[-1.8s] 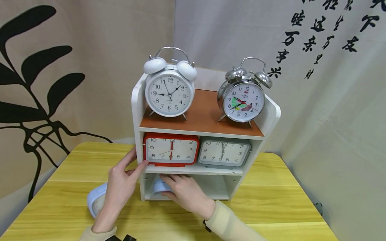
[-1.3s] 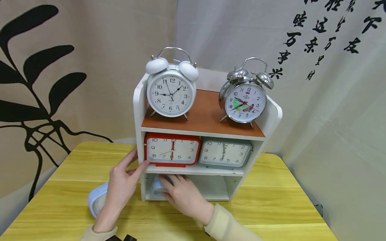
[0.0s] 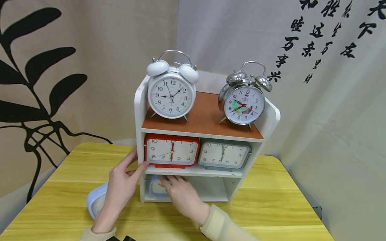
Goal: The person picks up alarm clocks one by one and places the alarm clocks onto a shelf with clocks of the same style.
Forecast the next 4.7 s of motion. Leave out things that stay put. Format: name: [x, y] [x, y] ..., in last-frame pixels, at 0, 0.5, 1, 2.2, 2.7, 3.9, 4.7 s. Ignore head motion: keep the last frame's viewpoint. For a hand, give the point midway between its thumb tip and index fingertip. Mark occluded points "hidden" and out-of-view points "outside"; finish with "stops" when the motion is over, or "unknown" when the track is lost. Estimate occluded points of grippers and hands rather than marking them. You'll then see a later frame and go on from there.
left hand: [141, 153] [141, 153] [141, 153] [134, 150] [128, 153] [104, 179] [103, 187]
right hand: [157, 180] [158, 179] [159, 181] [157, 197] [209, 182] [247, 164] [240, 165]

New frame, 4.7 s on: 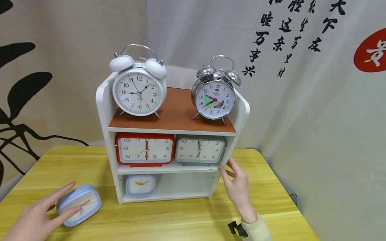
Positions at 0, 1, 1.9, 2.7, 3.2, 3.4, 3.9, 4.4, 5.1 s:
small light blue alarm clock: [80, 206] [79, 206] [83, 207] [100, 213] [117, 212] [124, 211] [140, 208] [158, 205] [177, 198]
left hand: [76, 192] [77, 194] [81, 201] [97, 207] [115, 208] [121, 208] [138, 204] [156, 202] [176, 194]

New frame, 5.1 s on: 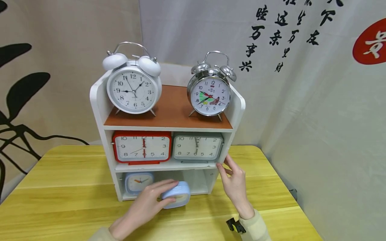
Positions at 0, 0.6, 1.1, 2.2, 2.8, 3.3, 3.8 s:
small light blue alarm clock: [175, 195] [184, 188] [186, 185] [188, 182] stops
left hand: [175, 191] [183, 184] [186, 181] [187, 176] [189, 176] stops

